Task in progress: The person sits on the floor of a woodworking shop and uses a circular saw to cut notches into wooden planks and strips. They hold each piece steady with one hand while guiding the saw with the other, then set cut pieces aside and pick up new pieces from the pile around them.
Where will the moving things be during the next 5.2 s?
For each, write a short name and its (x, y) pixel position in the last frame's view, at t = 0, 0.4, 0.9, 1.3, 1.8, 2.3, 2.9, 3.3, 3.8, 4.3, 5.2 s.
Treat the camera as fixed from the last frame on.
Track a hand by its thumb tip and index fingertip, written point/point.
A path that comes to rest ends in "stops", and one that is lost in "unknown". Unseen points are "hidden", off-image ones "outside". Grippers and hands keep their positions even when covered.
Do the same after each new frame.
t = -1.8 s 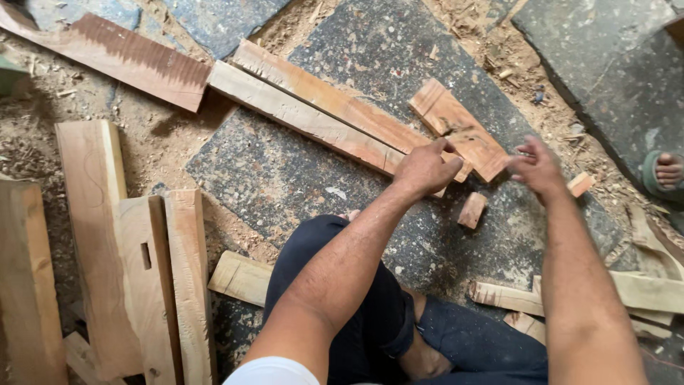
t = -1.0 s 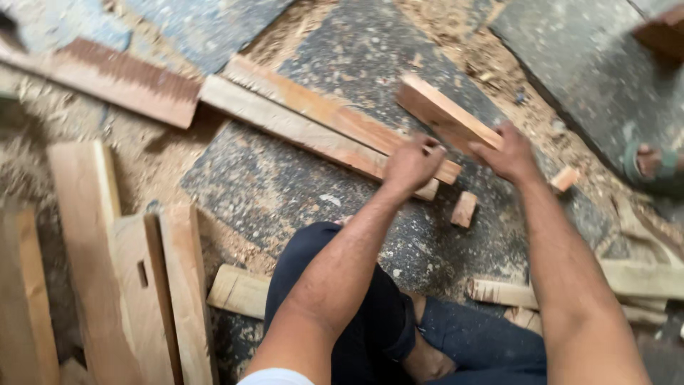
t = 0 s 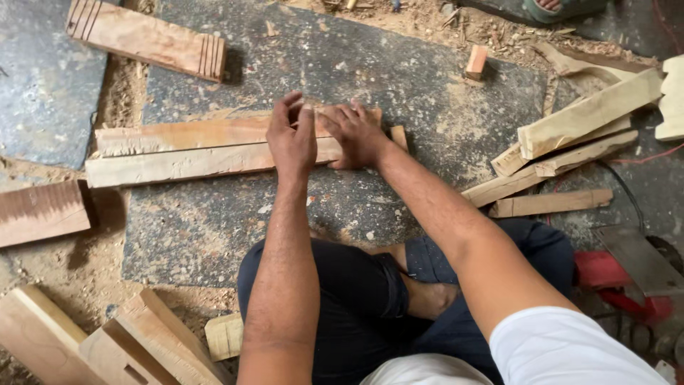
red circular saw: (631, 273) (631, 273) (631, 273) (631, 273) (631, 273) (631, 273) (631, 273) (631, 273) (631, 273) (613, 265) (583, 174)
small brown wooden block: (399, 138) (390, 144) (417, 121) (471, 108) stops
pale notched plank: (590, 112) (590, 112) (590, 112) (590, 112) (586, 113) (536, 120) (341, 126) (348, 127) (340, 131) (347, 130) (354, 121)
left hand: (306, 111)/(298, 98) (324, 149)/(311, 109) (298, 139)/(287, 111) (285, 162)/(282, 106) (307, 153)/(286, 107) (371, 147)/(382, 113) (327, 142)/(336, 98) (318, 136)/(336, 101) (323, 147)/(320, 97) (334, 152)/(322, 99) (347, 139)/(351, 93)
right hand: (330, 169)/(320, 112) (379, 168)/(402, 137) (406, 129)/(413, 122) (495, 134)/(531, 114) (513, 112)/(564, 112) (566, 195)/(535, 152) (518, 156)/(503, 145) (542, 291)/(546, 281) (604, 320)/(560, 304) (636, 285)/(624, 268) (648, 179)/(631, 156)

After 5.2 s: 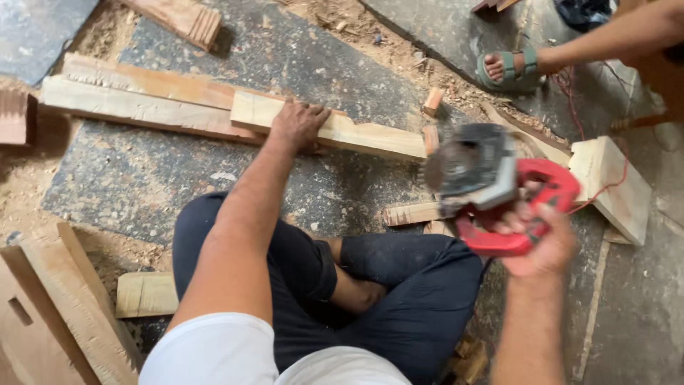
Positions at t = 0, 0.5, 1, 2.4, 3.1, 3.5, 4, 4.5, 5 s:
red circular saw: (497, 187) (402, 173) (402, 167) (397, 121) (523, 224) (516, 294) (487, 316) (518, 324) (518, 324)
pale notched plank: (328, 126) (318, 124) (320, 124) (305, 125) (274, 129) (262, 122) (259, 125) (265, 153) (124, 156)
left hand: (318, 145)/(330, 106) (328, 151)/(336, 111) (328, 155)/(337, 112) (324, 156)/(332, 116) (292, 157)/(301, 115) (271, 145)/(287, 104) (267, 121)/(283, 103) (267, 169)/(295, 136) (157, 182)/(174, 127)
right hand: (545, 214)/(536, 196) (426, 173)/(431, 161) (423, 163)/(428, 154) (401, 122)/(410, 114) (521, 265)/(528, 251) (514, 320)/(516, 313) (503, 345)/(501, 344) (488, 317)/(485, 324) (381, 270)/(386, 265)

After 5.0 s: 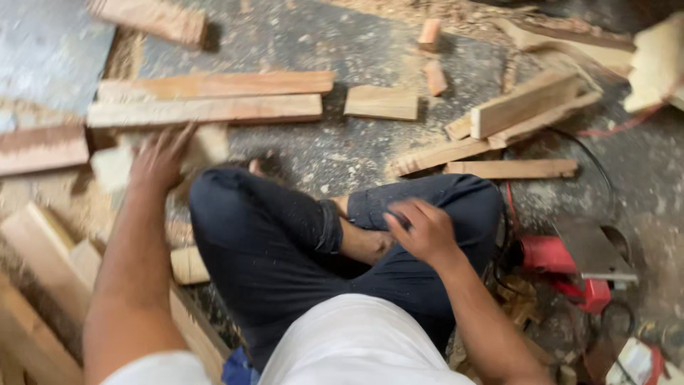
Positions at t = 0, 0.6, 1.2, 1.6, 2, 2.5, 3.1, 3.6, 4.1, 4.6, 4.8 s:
pale notched plank: (160, 156) (153, 188) stops
short pale plank offcut: (382, 103) (375, 109) (469, 57) stops
pale plank with pencil lines: (526, 105) (526, 105) (542, 106) (532, 101) (403, 114) (292, 75) (299, 86) (296, 86) (291, 94) stops
left hand: (194, 175)/(195, 125) (224, 159)/(215, 142) (214, 156)/(204, 141) (275, 157)/(277, 133) (367, 166)/(355, 132) (232, 79)/(255, 87) (277, 93)/(273, 109) (308, 109)/(300, 66) (291, 118)/(292, 74) (309, 124)/(298, 75) (315, 124)/(304, 73)
right hand: (394, 217)/(398, 212) (364, 127)/(366, 94) (460, 109)/(508, 97) (495, 128)/(530, 122) (383, 179)/(418, 140) (359, 177)/(362, 154) (434, 255)/(428, 233) (580, 341)/(548, 332) (604, 305)/(552, 293) (615, 292)/(601, 279) (630, 272)/(614, 265)

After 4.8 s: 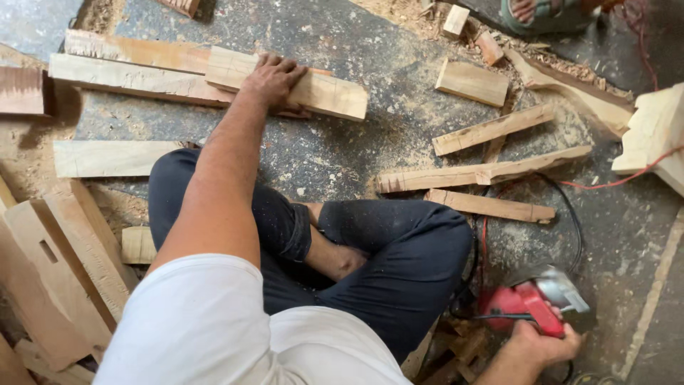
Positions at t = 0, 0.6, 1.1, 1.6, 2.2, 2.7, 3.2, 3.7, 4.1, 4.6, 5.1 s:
red circular saw: (537, 303) (536, 181) (380, 136) (381, 135) (388, 128) (388, 113) (397, 100) (463, 117) (565, 242) (505, 297) (512, 301)
pale plank with pencil lines: (286, 83) (300, 88) (301, 88) (307, 91) (305, 88) (301, 87) (299, 87) (290, 91) (276, 87) (241, 87) (204, 57)
left hand: (307, 119)/(306, 64) (319, 122)/(321, 72) (323, 123)/(330, 75) (324, 119)/(334, 78) (324, 127)/(330, 77) (325, 125)/(329, 76) (326, 125)/(329, 77) (317, 125)/(324, 82) (298, 118)/(308, 74) (254, 115)/(275, 75) (220, 90)/(208, 26)
right hand: (582, 325)/(569, 315) (596, 230)/(593, 208) (414, 142)/(421, 124) (412, 138)/(419, 128) (417, 126)/(421, 122) (410, 113)/(414, 110) (406, 99)/(412, 93) (494, 141)/(502, 126) (574, 275)/(573, 273) (504, 320)/(502, 313) (523, 334)/(515, 324)

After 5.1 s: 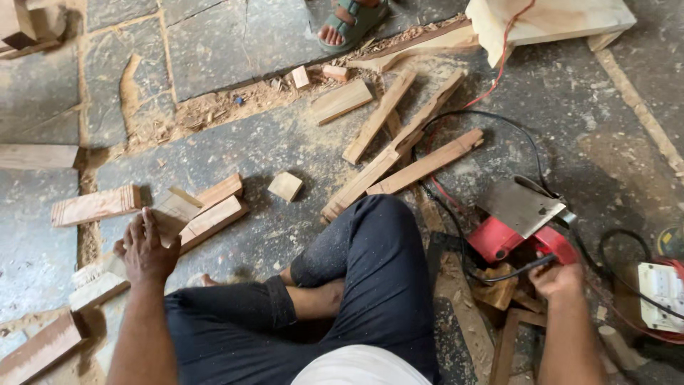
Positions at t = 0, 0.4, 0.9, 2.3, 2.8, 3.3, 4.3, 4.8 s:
pale plank with pencil lines: (157, 228) (171, 230) (187, 232) hidden hidden hidden hidden hidden
left hand: (182, 240)/(146, 209) (192, 241)/(153, 225) (201, 231)/(180, 204) (137, 285)/(128, 283) (141, 286)/(135, 284) (143, 285)/(139, 284) (156, 293)/(151, 290) (154, 295)/(149, 292)
right hand: (570, 243)/(556, 240) (467, 316)/(472, 327) (365, 245)/(380, 250) (398, 131)/(359, 111) (399, 137)/(359, 114) (275, 199)/(271, 171) (280, 204)/(278, 183) (282, 173)/(281, 156)

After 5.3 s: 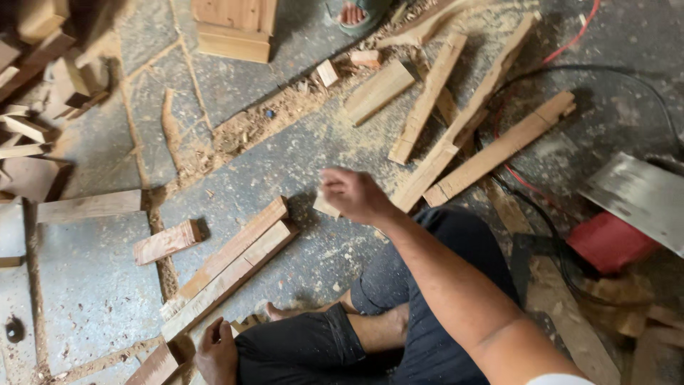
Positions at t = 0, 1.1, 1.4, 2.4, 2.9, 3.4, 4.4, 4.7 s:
pale wooden strip: (426, 97) (434, 95) (384, 122) (295, 234) (169, 326) outside (200, 359) (200, 359)
rough-edged wooden strip: (493, 78) (493, 78) (493, 78) (493, 78) hidden hidden (487, 82) (508, 95)
left hand: (223, 323)/(219, 319) (381, 173)/(381, 150) (347, 191)/(362, 178) (299, 226)/(303, 219) (214, 291)/(214, 284) (202, 373)/(211, 360) (194, 334)/(200, 325) (205, 309)/(206, 299)
right hand: (321, 193)/(320, 177) (355, 156)/(355, 141) (422, 129)/(439, 114) (325, 226)/(311, 203) (349, 178)/(346, 162) (354, 170)/(350, 164) (448, 108)/(485, 83) (510, 114)/(493, 123)

